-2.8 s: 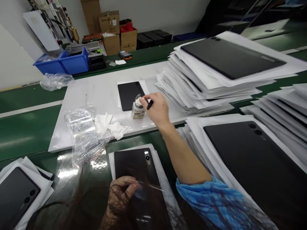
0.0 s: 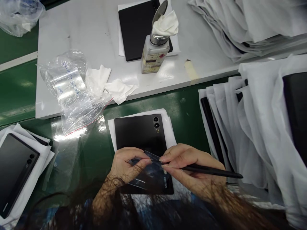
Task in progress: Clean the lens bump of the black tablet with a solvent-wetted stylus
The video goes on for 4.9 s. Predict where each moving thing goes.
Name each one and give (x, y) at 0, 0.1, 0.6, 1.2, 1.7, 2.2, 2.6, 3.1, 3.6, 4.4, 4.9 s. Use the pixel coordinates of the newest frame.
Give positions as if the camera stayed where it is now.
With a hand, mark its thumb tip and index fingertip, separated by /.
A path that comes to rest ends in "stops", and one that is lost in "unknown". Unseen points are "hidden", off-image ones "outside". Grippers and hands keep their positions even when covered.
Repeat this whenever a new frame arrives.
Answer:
black stylus-like tweezers: (198, 169) (206, 155) (189, 121) (188, 122) (203, 144) (196, 153) (208, 165) (192, 129) (190, 130) (172, 141) (173, 129)
clear plastic film sheet: (148, 171) (150, 172) (153, 172) (153, 172) (152, 172) (152, 172) (153, 172) (154, 172) (154, 172) (158, 173) (156, 175)
right hand: (158, 160)/(170, 168) (164, 142)/(178, 148) (164, 114)/(174, 120) (162, 114)/(174, 121) (169, 143)/(180, 145) (161, 155)/(174, 159) (169, 155)/(181, 160) (165, 121)/(176, 128) (164, 122)/(174, 129) (167, 128)/(150, 125) (171, 121)/(152, 118)

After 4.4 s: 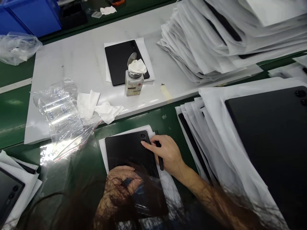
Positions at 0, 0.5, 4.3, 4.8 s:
black stylus-like tweezers: (160, 155) (159, 144) (195, 172) (142, 72)
right hand: (154, 142)/(138, 141) (157, 135)/(140, 133) (163, 151)/(150, 149) (130, 61)/(133, 68)

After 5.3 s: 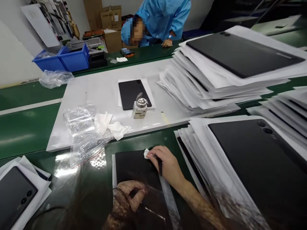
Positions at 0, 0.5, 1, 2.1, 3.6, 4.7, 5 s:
black stylus-like tweezers: (160, 164) (159, 161) (169, 175) (161, 150) (151, 104) (174, 177) (177, 183)
clear plastic film sheet: (151, 202) (153, 202) (153, 201) (151, 203) (146, 190) (145, 198) (145, 196)
small white wiping cloth: (147, 153) (147, 149) (154, 160) (146, 143) (142, 100) (144, 101) (144, 101)
left hand: (145, 190)/(146, 190) (145, 189)/(147, 189) (146, 188)/(147, 190) (144, 189)/(145, 191) (138, 182)/(140, 184) stops
right hand: (151, 150)/(148, 155) (149, 152)/(147, 157) (155, 155)/(153, 162) (147, 139)/(146, 144) (142, 96)/(142, 99) (153, 177)/(160, 182) (154, 185)/(164, 190)

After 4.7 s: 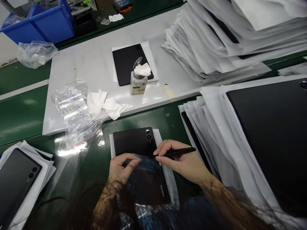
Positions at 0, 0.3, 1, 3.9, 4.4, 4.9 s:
black stylus-like tweezers: (175, 152) (178, 158) (174, 134) hidden hidden (190, 154)
right hand: (153, 153)/(159, 157) (153, 160)/(163, 165) (156, 127)/(164, 134) unknown

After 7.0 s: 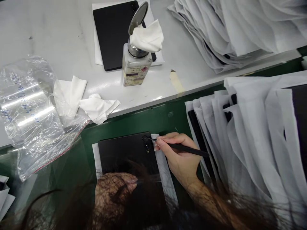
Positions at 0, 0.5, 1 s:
black stylus-like tweezers: (180, 147) (171, 147) (164, 147)

